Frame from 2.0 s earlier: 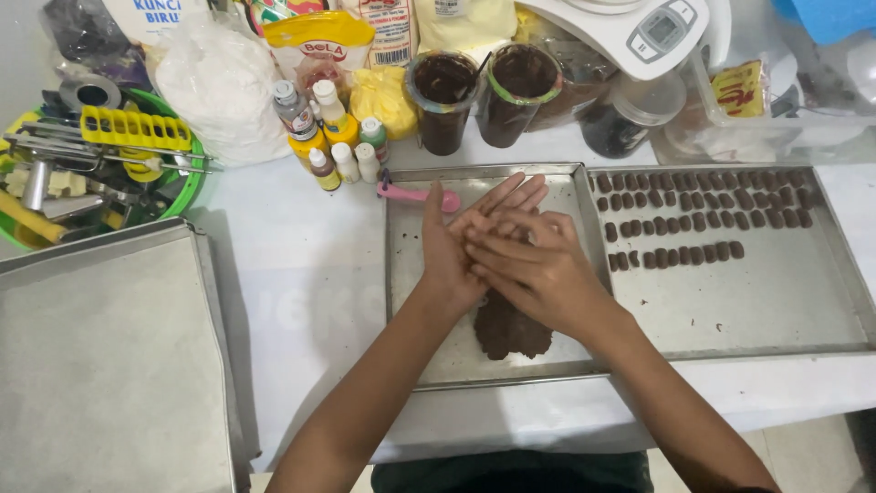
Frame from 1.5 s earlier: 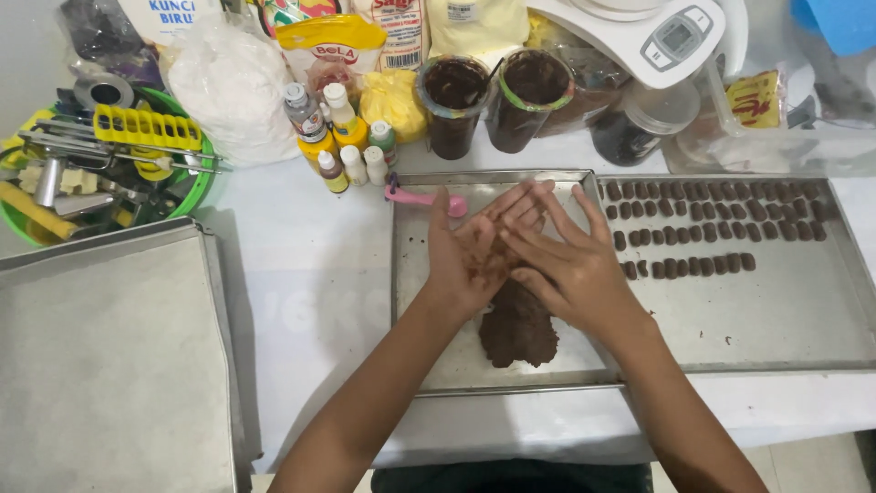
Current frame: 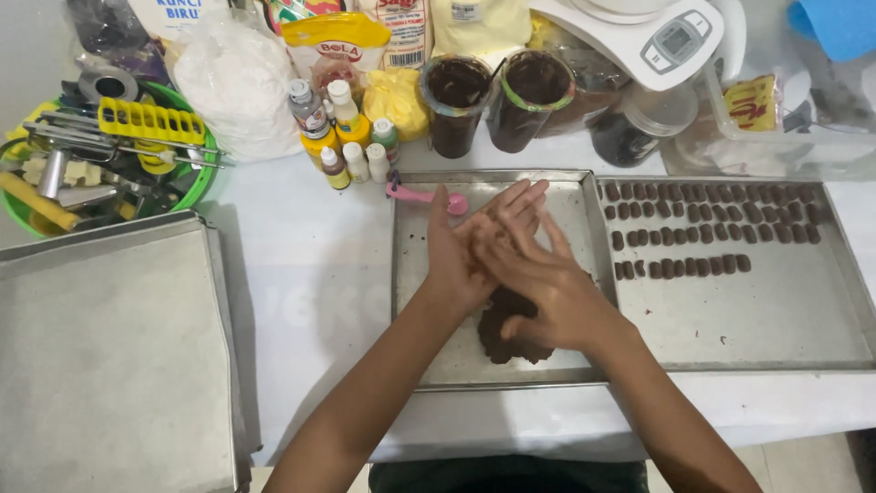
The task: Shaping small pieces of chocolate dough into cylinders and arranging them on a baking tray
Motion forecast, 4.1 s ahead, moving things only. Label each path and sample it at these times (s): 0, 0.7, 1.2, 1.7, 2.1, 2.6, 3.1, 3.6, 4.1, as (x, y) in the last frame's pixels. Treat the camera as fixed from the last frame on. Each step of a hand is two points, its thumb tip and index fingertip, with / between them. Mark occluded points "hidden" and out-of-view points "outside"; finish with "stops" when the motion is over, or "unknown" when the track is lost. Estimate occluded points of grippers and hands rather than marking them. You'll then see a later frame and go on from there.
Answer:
left hand: (435, 190)/(524, 182) (437, 192)/(523, 184) (455, 190)/(537, 192) (456, 188)/(542, 191) (451, 191)/(535, 191) (444, 188)/(525, 177) (433, 188)/(517, 177) (443, 190)/(527, 181) (456, 201)/(525, 214)
right hand: (494, 346)/(475, 253) (497, 286)/(500, 221) (496, 273)/(491, 245) (492, 272)/(488, 248) (489, 272)/(482, 249) (485, 293)/(482, 246) (480, 320)/(474, 245) (493, 278)/(490, 225) (496, 277)/(490, 247)

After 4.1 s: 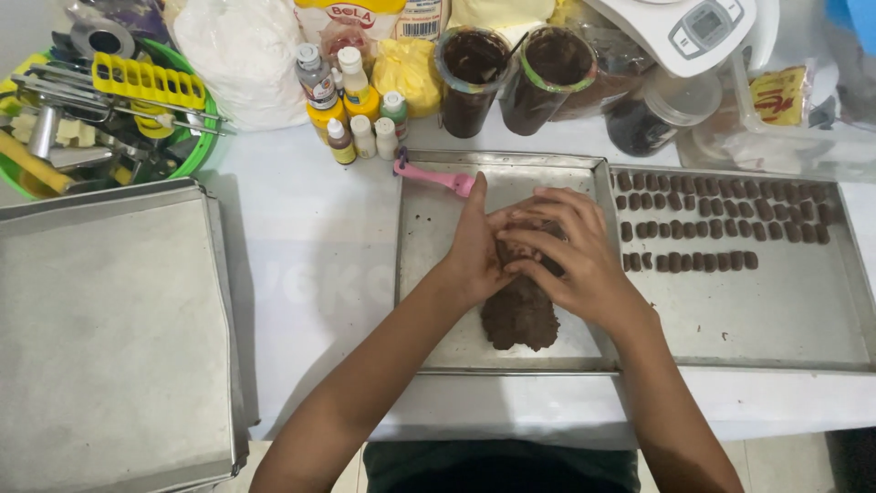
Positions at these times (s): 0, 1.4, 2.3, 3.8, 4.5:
small chocolate dough piece: (504, 252) (500, 247) (649, 232) (768, 260) (768, 260)
left hand: (468, 184)/(539, 201) (468, 173)/(554, 181) (467, 164)/(544, 171) (467, 167)/(542, 171) (480, 166)/(541, 172)
right hand: (508, 265)/(505, 234) (507, 263)/(505, 230) (645, 254)/(648, 235) (776, 271)/(780, 262) (784, 273)/(776, 260)

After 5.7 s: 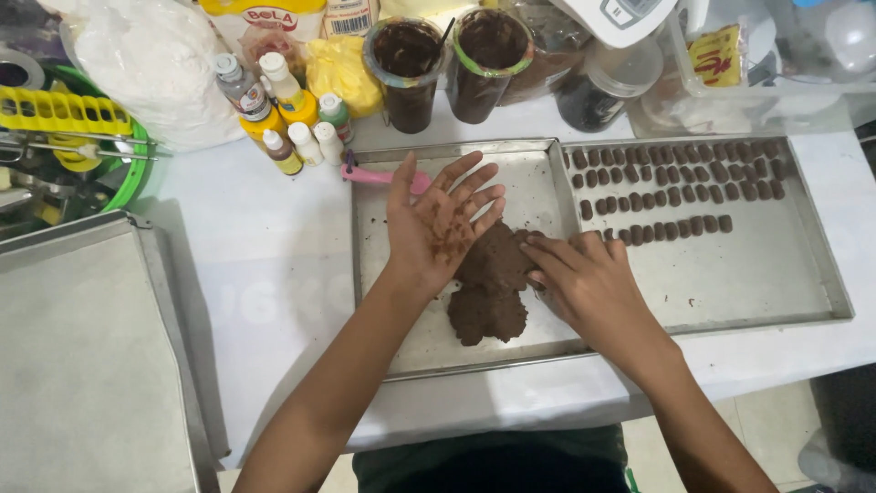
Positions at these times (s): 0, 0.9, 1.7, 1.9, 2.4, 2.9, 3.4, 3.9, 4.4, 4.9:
small chocolate dough piece: hidden (534, 268) (524, 219) (487, 214) (483, 208) (476, 210) hidden hidden hidden hidden
left hand: (409, 154)/(476, 156) (442, 125)/(493, 139) (455, 139)/(508, 154) (454, 144)/(513, 156) (456, 151)/(524, 164) (439, 145)/(520, 155) (431, 146)/(518, 157) (421, 143)/(514, 150) (410, 150)/(507, 146) (414, 155)/(502, 155)
right hand: (531, 275)/(525, 255) (535, 276)/(534, 265) (532, 225)/(530, 210) (494, 219)/(489, 209) (491, 210)/(483, 201) (488, 237)/(481, 219) (459, 276)/(450, 213) (494, 256)/(475, 215) (483, 296)/(455, 231) (489, 265)/(461, 198)

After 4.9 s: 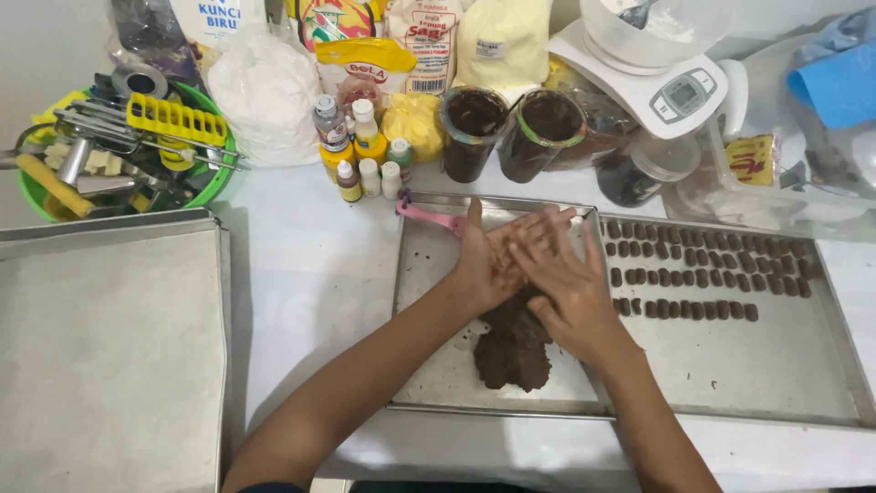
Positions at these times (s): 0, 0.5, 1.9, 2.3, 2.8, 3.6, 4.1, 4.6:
left hand: (464, 203)/(544, 215) (466, 200)/(550, 208) (448, 202)/(541, 198) (449, 203)/(550, 204) (454, 204)/(552, 205) (477, 196)/(567, 223) (453, 206)/(553, 212) (457, 204)/(550, 210)
right hand: (530, 310)/(507, 247) (540, 324)/(513, 263) (524, 371)/(481, 292) (536, 334)/(504, 274) (517, 348)/(489, 279) (518, 285)/(521, 243) (545, 321)/(521, 269) (526, 349)/(492, 285)

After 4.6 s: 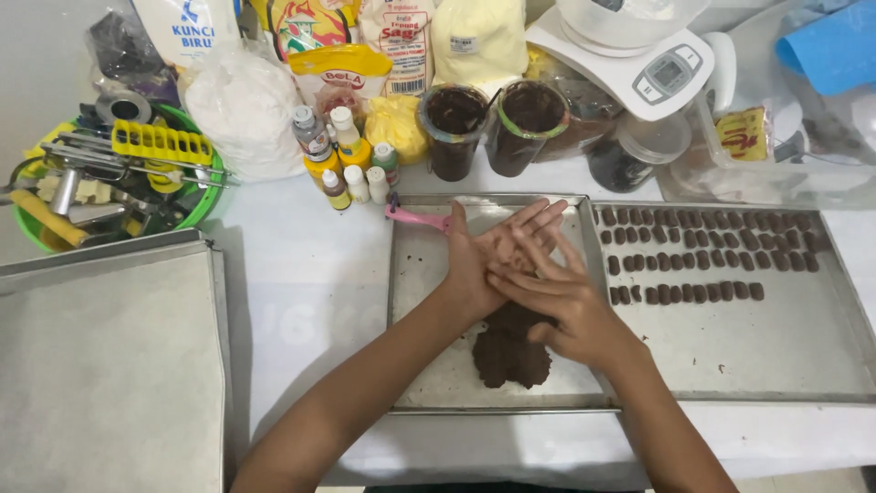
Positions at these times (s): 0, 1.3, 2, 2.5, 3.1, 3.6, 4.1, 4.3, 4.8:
left hand: (448, 202)/(542, 201) (442, 204)/(531, 196) (447, 200)/(538, 197) (456, 199)/(549, 204) (469, 198)/(557, 215) (470, 188)/(569, 209) (456, 203)/(538, 196) (453, 198)/(542, 195) (469, 198)/(560, 209)
right hand: (520, 345)/(485, 282) (495, 343)/(481, 267) (511, 287)/(516, 231) (530, 270)/(523, 252) (519, 286)/(518, 261) (518, 282)/(520, 257) (504, 299)/(503, 275) (513, 288)/(510, 256) (521, 285)/(516, 260)

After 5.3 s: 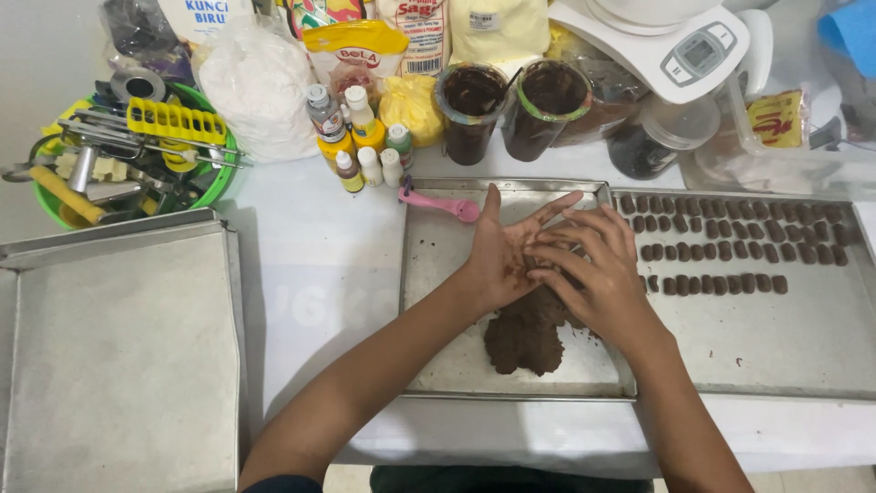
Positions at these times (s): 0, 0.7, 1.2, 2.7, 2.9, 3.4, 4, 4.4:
left hand: (484, 188)/(571, 205) (474, 177)/(569, 180) (471, 186)/(558, 179) (467, 184)/(550, 176) (472, 184)/(551, 177) (469, 183)/(549, 177) (475, 184)/(557, 183) (476, 185)/(556, 186)
right hand: (535, 273)/(533, 253) (534, 272)/(527, 252) (536, 267)/(527, 243) (524, 263)/(532, 257) (523, 260)/(532, 254) (522, 260)/(530, 251) stops

